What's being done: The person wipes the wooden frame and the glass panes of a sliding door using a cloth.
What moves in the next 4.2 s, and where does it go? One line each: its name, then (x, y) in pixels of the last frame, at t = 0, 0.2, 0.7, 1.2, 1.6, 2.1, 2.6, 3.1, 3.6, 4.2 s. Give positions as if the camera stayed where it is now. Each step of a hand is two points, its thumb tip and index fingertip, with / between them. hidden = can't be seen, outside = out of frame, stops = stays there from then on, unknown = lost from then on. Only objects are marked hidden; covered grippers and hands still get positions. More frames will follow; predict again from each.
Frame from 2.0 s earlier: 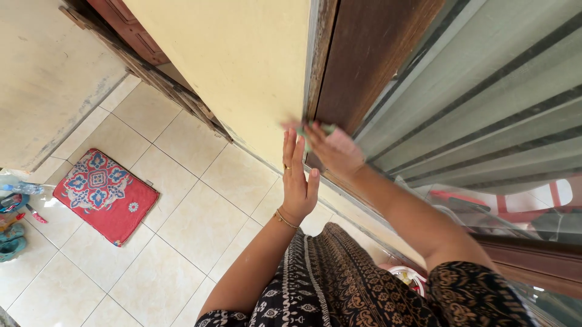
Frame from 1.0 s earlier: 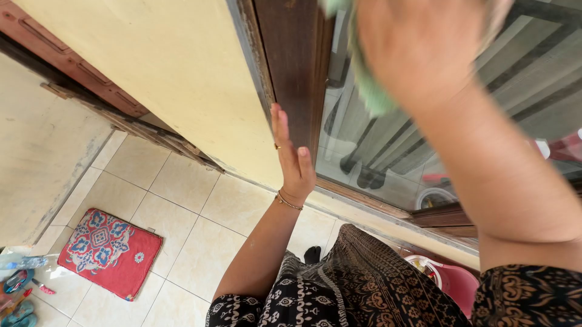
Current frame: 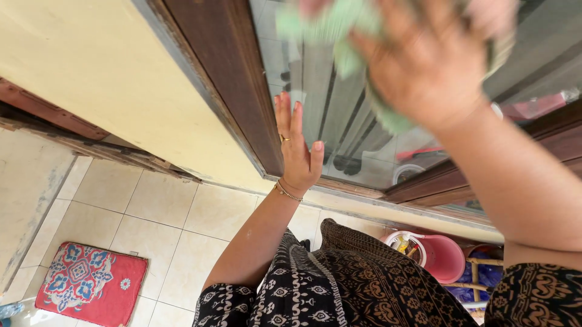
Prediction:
pink and green cloth: (364, 38) (402, 47) (362, 168) (456, 66) (401, 148) (357, 184) (353, 162) (395, 79) (305, 153) (345, 173)
left hand: (318, 138)/(297, 102) (327, 128)/(305, 92) (323, 127)/(300, 93) (327, 122)/(302, 92) (326, 122)/(302, 93) (323, 113)/(297, 83) (319, 115)/(296, 85) (296, 118)/(271, 93) (282, 125)/(257, 101) (287, 123)/(261, 98)
right hand: (368, 63)/(353, 43) (378, 46)/(366, 27) (361, 177)/(344, 168) (461, 94)/(451, 71) (389, 152)/(385, 138) (358, 195)/(347, 184) (356, 174)/(343, 161) (406, 68)/(403, 48) (296, 164)/(287, 155) (327, 177)/(321, 172)

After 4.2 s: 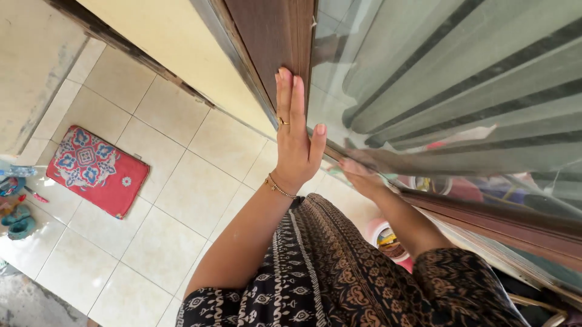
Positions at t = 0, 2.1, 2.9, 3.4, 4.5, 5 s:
pink and green cloth: (362, 170) hidden (526, 175) outside outside (422, 206)
left hand: (320, 122)/(295, 80) (334, 166)/(303, 112) (445, 211)/(450, 153) (461, 199)/(470, 149) (444, 179)/(454, 154) (431, 179)/(440, 153)

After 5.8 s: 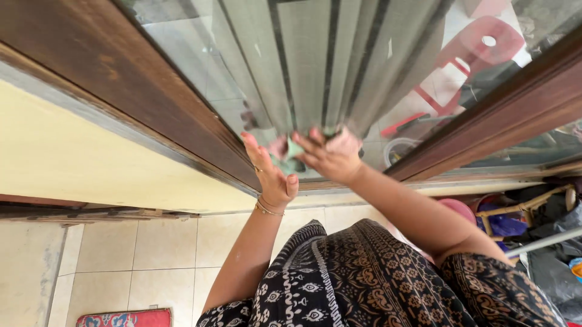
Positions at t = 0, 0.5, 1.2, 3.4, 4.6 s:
pink and green cloth: (311, 150) (302, 132) (314, 165) (488, 66) (500, 63)
left hand: (293, 176)/(259, 146) (291, 187)/(258, 156) (314, 188)/(299, 149) (419, 139)/(434, 101) (398, 118)/(407, 77)
right hand: (306, 162)/(300, 155) (306, 147)/(284, 145) (302, 174)/(288, 165) (495, 54)/(545, 35) (495, 48)/(555, 31)

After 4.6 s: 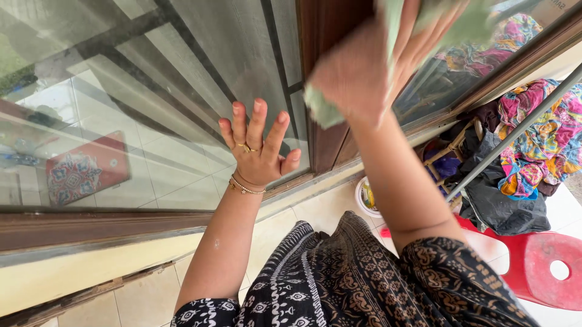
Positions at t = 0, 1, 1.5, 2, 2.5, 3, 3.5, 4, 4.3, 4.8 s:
pink and green cloth: (377, 59) (378, 111) (379, 126) (382, 83) (391, 93) (381, 132) (424, 36) (397, 134) (434, 80) (453, 81)
left hand: (295, 151)/(283, 112) (303, 152)/(293, 115) (358, 161)/(364, 127) (367, 150)/(377, 115) (355, 147)/(360, 114) (335, 163)/(340, 134) (333, 160)/(333, 130) (328, 163)/(332, 135) (325, 159)/(328, 131) (323, 162)/(323, 135)

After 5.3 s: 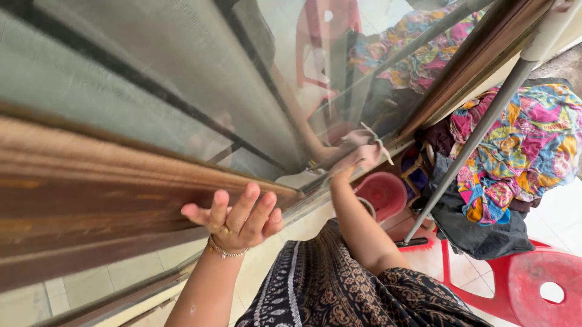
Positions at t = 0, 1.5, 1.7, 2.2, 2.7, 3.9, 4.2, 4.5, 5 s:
pink and green cloth: (359, 156) (265, 191) (194, 160) (252, 220) (182, 244) (111, 270) (1, 259) (127, 274) (162, 261)
left hand: (275, 215)/(271, 191) (182, 270)/(143, 260) (170, 280)/(125, 272) (140, 312)/(88, 299) (103, 316)/(57, 292) outside/(23, 313) outside outside outside
right hand: (358, 139)/(366, 134) (235, 189)/(252, 179) (177, 199)/(166, 172) (245, 232)/(229, 234) (172, 280)/(168, 258) (93, 260)/(63, 269) (11, 257)/outside (104, 275)/(93, 273) (150, 267)/(119, 267)

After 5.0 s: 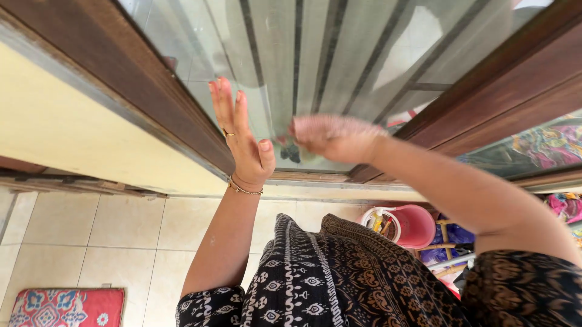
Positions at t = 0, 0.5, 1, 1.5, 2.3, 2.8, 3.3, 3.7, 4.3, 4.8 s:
pink and green cloth: (326, 132) (219, 47) (250, 153) (304, 169) (290, 120) (319, 176) (369, 82) (310, 150) (312, 174) (275, 154)
left hand: (264, 139)/(238, 90) (213, 178)/(169, 131) (210, 185)/(181, 146) (225, 175)/(204, 137) (233, 181)/(209, 133) (252, 175)/(233, 135) (268, 165)/(251, 122) (277, 165)/(262, 122) (235, 169)/(213, 134) (202, 158)/(171, 128)
right hand: (310, 131)/(290, 114) (232, 72)/(175, 38) (247, 165)/(220, 157) (279, 175)/(281, 175) (310, 126)/(298, 105) (323, 186)/(310, 176) (385, 102)/(381, 83) (324, 156)/(310, 145) (317, 186)/(303, 177) (288, 156)/(269, 143)

